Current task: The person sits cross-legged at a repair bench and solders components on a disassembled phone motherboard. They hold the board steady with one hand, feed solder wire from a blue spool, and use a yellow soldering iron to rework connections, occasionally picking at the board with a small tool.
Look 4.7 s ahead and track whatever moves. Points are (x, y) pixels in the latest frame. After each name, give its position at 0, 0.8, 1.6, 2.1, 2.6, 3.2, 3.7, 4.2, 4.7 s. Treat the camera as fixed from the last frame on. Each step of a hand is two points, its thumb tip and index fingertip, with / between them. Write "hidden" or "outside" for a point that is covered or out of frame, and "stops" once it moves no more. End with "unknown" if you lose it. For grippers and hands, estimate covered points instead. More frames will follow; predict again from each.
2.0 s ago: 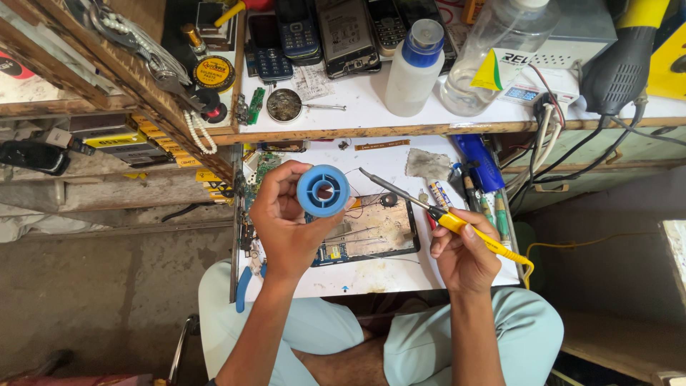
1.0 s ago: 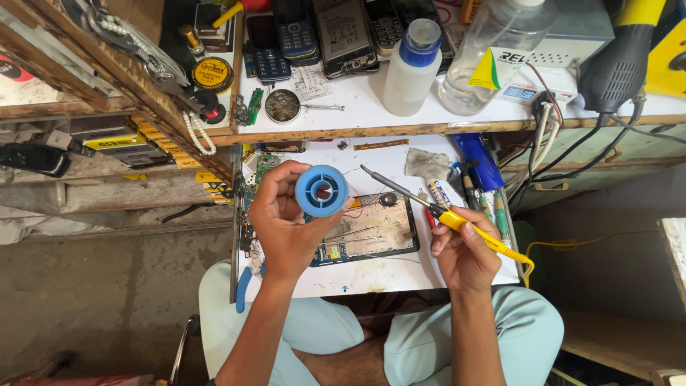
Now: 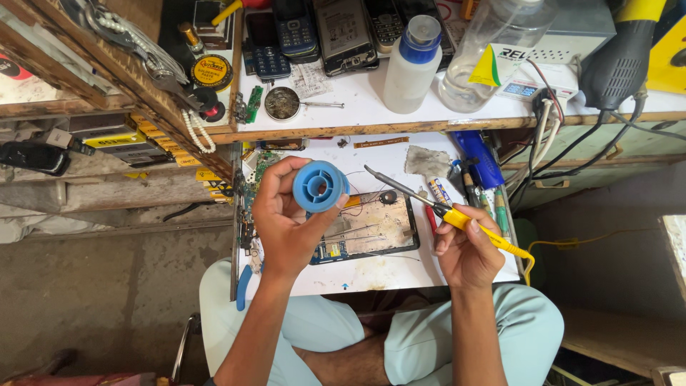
yellow soldering iron: (450, 214) (451, 217) (450, 217) (452, 217) (452, 217) (464, 215) (453, 217) stops

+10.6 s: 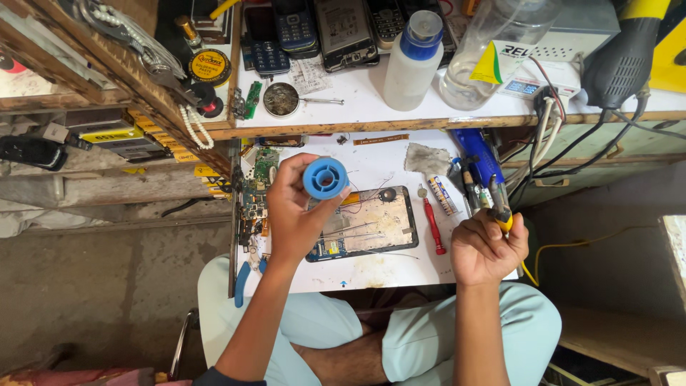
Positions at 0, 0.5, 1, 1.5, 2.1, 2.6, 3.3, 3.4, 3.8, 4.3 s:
blue solder wire spool: (325, 179) (350, 146) (363, 140) (370, 135) stops
yellow soldering iron: (501, 212) (504, 215) (500, 218) (506, 215) (519, 212) (519, 215) (509, 216) stops
thin red speaker wire: (361, 200) (361, 200) (361, 200) (361, 200) (361, 200) (361, 200) (361, 200) (361, 200) (381, 188) (375, 197)
left hand: (346, 191)/(321, 158) (362, 157)/(349, 139) (370, 138)/(357, 127) (352, 159)/(351, 135) (330, 216)/(329, 196) (376, 198)/(374, 177) (382, 198)/(381, 176) (384, 197)/(380, 174) (379, 186)/(379, 175) (365, 201)/(366, 203)
right hand: (523, 216)/(508, 219) (523, 218)/(509, 220) (519, 220)/(506, 218) (526, 217)/(513, 212) (539, 215)/(518, 226) (539, 217)/(519, 228) (528, 218)/(512, 215) stops

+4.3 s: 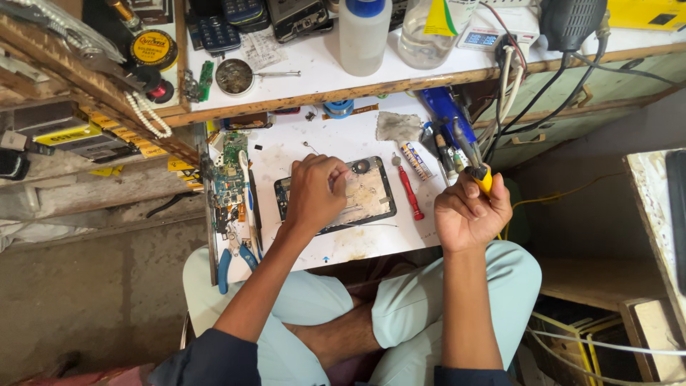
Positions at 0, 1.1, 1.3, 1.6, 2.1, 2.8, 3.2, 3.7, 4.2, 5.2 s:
yellow soldering iron: (482, 178) (463, 204) (462, 204) (461, 205) (457, 205) (452, 213) (442, 224) stops
left hand: (343, 177)/(344, 179) (354, 181)/(354, 168) (359, 177)/(359, 167) (358, 172)/(361, 163) (356, 170)/(351, 173) (346, 185)/(339, 193) (348, 185)/(342, 191) stops
right hand: (501, 178)/(486, 172) (485, 210)/(467, 194) (484, 210)/(467, 195) (483, 211)/(465, 195) (480, 211)/(463, 196) (468, 218)/(457, 204) (446, 225)/(439, 212) (439, 227)/(433, 214) stops

